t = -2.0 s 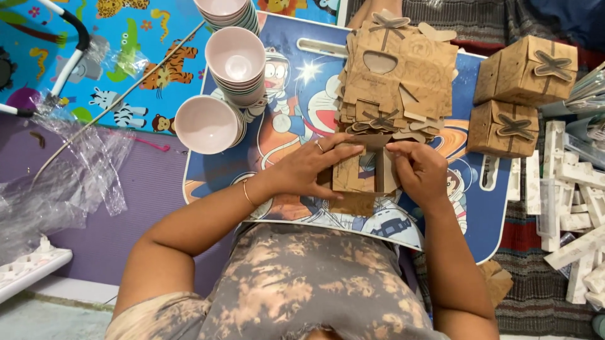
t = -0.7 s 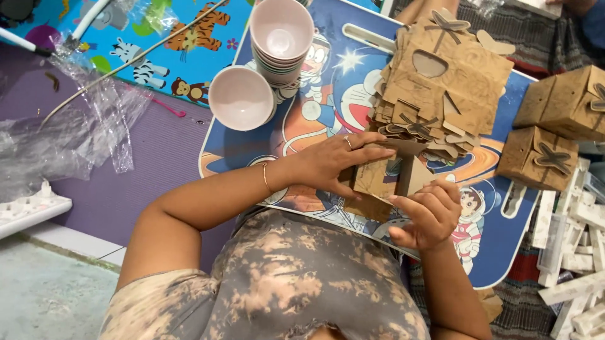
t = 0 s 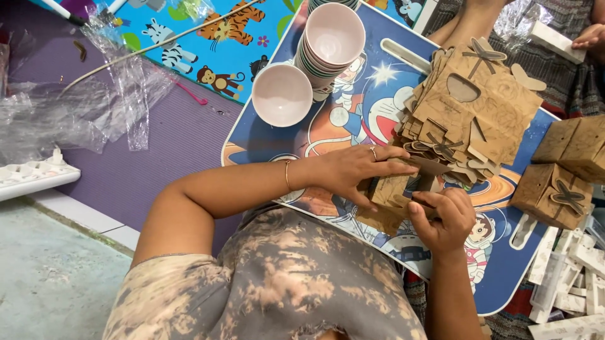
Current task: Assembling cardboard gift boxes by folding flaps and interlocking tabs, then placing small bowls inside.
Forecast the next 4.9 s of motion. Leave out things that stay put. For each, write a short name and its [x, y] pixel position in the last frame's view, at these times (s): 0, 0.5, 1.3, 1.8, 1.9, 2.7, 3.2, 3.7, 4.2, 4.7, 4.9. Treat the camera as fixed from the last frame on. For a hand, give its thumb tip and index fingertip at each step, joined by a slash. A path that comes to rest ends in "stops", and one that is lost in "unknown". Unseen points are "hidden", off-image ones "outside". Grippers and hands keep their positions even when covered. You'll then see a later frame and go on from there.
right hand: [410, 204]/[416, 194] [418, 198]/[418, 194] [409, 202]/[416, 196] [410, 201]/[416, 201] [410, 202]/[416, 201] [411, 198]/[418, 205] [409, 198]/[411, 190] [407, 201]/[410, 194] [411, 195]/[412, 192] [410, 192]/[413, 188] [417, 192]/[420, 188]

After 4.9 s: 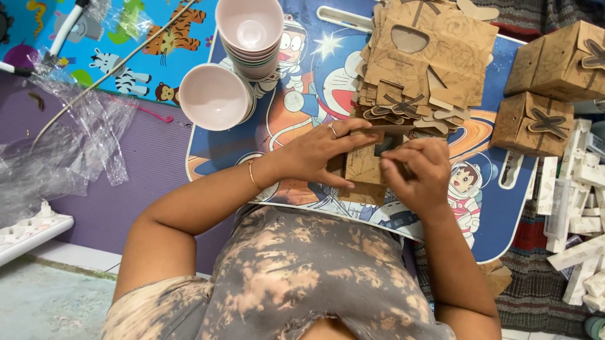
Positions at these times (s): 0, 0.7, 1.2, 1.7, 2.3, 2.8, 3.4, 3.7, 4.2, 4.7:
partly folded brown cardboard gift box: [373, 162] [375, 169] [377, 170] [379, 166] [377, 173] stops
left hand: [354, 189]/[376, 139] [351, 195]/[374, 145] [349, 196]/[378, 134] [346, 191]/[382, 143] [350, 197]/[382, 144] [348, 198]/[380, 143] [347, 198]/[379, 143] [349, 198]/[381, 144] [351, 195]/[378, 154] [350, 196]/[378, 154]
right hand: [386, 159]/[388, 154] [404, 152]/[403, 143] [401, 153]/[391, 147] [407, 165]/[406, 149] [390, 167]/[388, 158] [401, 160]/[388, 160] [393, 170]/[387, 161] [390, 169]/[389, 159] [388, 166]/[387, 156] [389, 170]/[387, 161]

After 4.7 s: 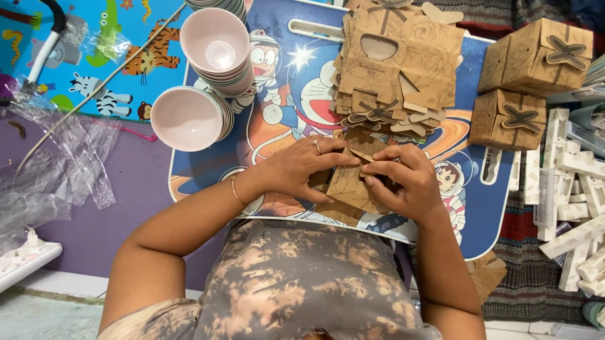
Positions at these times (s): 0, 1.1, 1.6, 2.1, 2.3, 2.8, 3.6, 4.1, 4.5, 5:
left hand: [333, 205]/[356, 162] [334, 203]/[357, 158] [335, 202]/[353, 151] stops
right hand: [367, 177]/[366, 169] [366, 172]/[369, 167] [373, 166]/[372, 159] [382, 159]/[373, 160] [379, 163]/[371, 164] [376, 168]/[370, 165] [370, 173]/[366, 167] [380, 160]/[375, 157] [383, 158]/[375, 154] [376, 160]/[372, 153]

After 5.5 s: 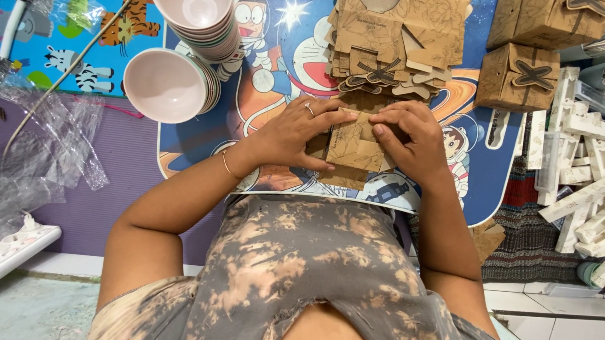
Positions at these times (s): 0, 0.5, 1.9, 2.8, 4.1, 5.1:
right hand: [378, 124]/[374, 118] [376, 125]/[372, 118] [378, 126]/[380, 119] [447, 106]/[439, 101] [432, 107]/[416, 103] [368, 141]/[380, 120]

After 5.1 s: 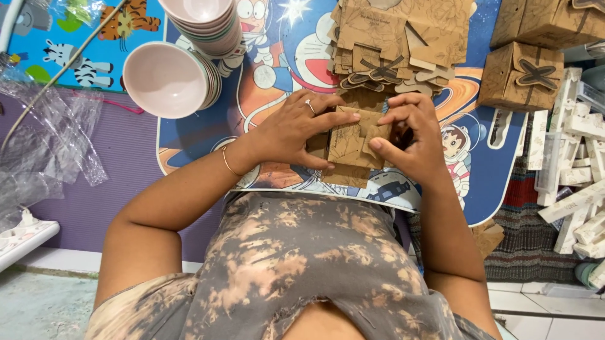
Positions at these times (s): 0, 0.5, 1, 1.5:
right hand: [371, 139]/[383, 118] [370, 135]/[382, 120] [364, 137]/[373, 123] [363, 138]/[369, 123]

